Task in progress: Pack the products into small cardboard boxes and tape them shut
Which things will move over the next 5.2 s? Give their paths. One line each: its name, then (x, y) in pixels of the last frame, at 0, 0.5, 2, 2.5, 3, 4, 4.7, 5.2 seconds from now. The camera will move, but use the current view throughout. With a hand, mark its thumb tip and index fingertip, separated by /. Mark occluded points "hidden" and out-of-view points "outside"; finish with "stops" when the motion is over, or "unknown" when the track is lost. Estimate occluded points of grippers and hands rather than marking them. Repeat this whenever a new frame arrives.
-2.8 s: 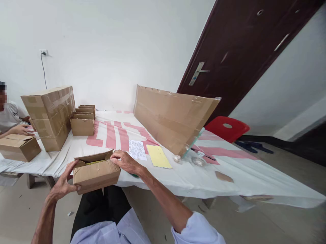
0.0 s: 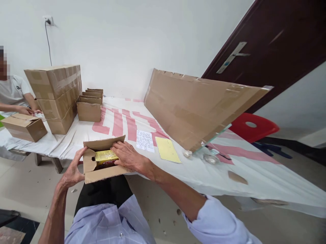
small open cardboard box: (104, 161) (107, 161) (104, 160) (89, 163) (124, 162) (112, 160) (109, 131) (109, 131)
yellow snack box: (106, 157) (110, 159) (103, 159) (72, 155) (105, 157) (120, 150) (125, 126) (115, 150)
left hand: (93, 175)/(87, 147) (91, 177)/(85, 148) (81, 173)/(76, 146) (56, 175)/(62, 152) (88, 175)/(83, 146) (100, 167)/(92, 136) (91, 140)/(82, 124) (87, 133)/(83, 133)
right hand: (115, 161)/(111, 154) (134, 150)/(126, 147) (129, 143)/(124, 139) (124, 150)/(120, 148) (114, 156)/(111, 153) (128, 153)/(122, 145) (141, 129)/(135, 121) (128, 152)/(121, 144)

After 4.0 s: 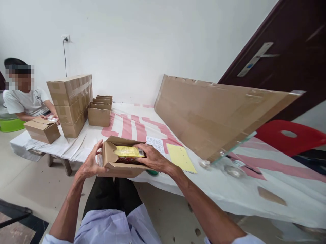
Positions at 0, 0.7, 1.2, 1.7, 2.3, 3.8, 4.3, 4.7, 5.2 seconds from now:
small open cardboard box: (122, 159) (123, 133) stops
yellow snack box: (129, 154) (135, 130) (124, 154) (119, 156) (119, 151) (118, 152) (116, 147) (112, 154) (111, 144)
left hand: (109, 169)/(102, 139) (101, 143)/(92, 128) (97, 137)/(94, 136) (112, 150)/(111, 149) (113, 148)/(110, 151) (110, 148)/(109, 149) (102, 145)/(104, 142) (102, 151)/(102, 149) (98, 143)/(100, 141)
right hand: (138, 158)/(131, 149) (150, 134)/(144, 126) (137, 156)/(130, 148) (130, 152)/(129, 146) (130, 152)/(127, 144) (131, 151)/(127, 145) (132, 145)/(126, 138) (125, 151)/(120, 145) (126, 142)/(123, 133)

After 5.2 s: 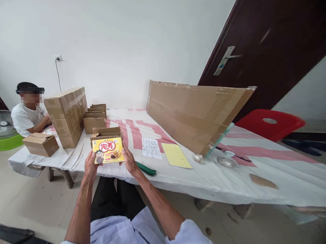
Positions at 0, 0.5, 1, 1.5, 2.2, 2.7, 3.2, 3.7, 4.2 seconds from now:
yellow snack box: (108, 150) (108, 143) (110, 151) (116, 164) (116, 170) (117, 172) (124, 169) (120, 171) (109, 168)
left hand: (96, 151)/(98, 149) (92, 144)/(94, 138) (97, 153)/(98, 145) (103, 177)/(103, 163) (104, 173)/(106, 172) (109, 171)/(109, 175) (103, 174)/(104, 178) (83, 189)/(84, 191) (100, 171)/(100, 166)
right hand: (122, 147)/(119, 139) (125, 139)/(120, 128) (122, 148)/(117, 141) (126, 167)/(122, 157) (125, 166)/(119, 166) (124, 170)/(117, 172) (132, 168)/(125, 168) (132, 166)/(125, 162) (127, 170)/(122, 162)

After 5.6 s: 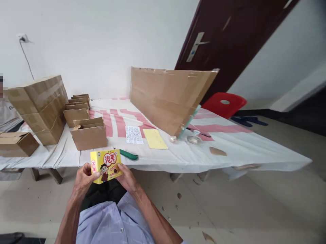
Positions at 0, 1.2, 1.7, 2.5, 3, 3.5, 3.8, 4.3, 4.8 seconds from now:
small open cardboard box: (89, 134) (89, 134) (89, 134) (89, 134) (89, 134) (92, 136) (91, 138) (84, 128) (79, 120)
yellow snack box: (106, 166) (122, 162) (121, 164) (113, 159) (95, 146) (61, 106) (74, 121) hidden hidden
left hand: (100, 174)/(95, 171) (122, 178)/(124, 164) (120, 176)/(124, 169) (101, 167)/(102, 163) (85, 154)/(86, 151) (58, 114)/(53, 111) (71, 125)/(67, 123) (69, 131)/(67, 132) (83, 126)/(81, 130)
right hand: (117, 163)/(111, 162) (105, 171)/(108, 167) unknown

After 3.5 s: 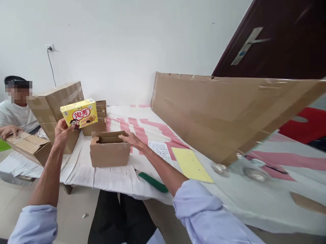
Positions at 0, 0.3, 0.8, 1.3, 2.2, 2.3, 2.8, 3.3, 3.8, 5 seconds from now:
small open cardboard box: (110, 150) (109, 153) (101, 138) (95, 128) (98, 119) stops
yellow snack box: (79, 115) (91, 130) hidden hidden hidden hidden hidden hidden hidden hidden
left hand: (76, 124)/(70, 119) (88, 134)/(83, 131) (84, 141)/(82, 140) (100, 135)/(97, 139) (109, 133)/(106, 130) (112, 137)/(109, 135) (129, 155)/(128, 154) (150, 156)/(147, 157) (151, 157)/(149, 157) (150, 152)/(149, 156)
right hand: (117, 136)/(120, 136) (119, 142)/(124, 143) unknown

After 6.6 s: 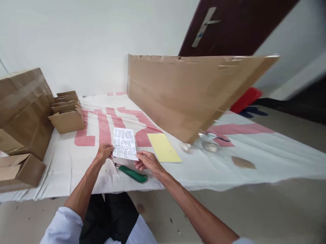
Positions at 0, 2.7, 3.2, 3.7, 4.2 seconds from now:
yellow sheet: (164, 147) (164, 147) (164, 147) (160, 143) (152, 148)
right hand: (134, 156)/(135, 155) (115, 163)/(117, 162) (179, 143)/(179, 142) (166, 157)/(168, 150) (151, 159)/(152, 152)

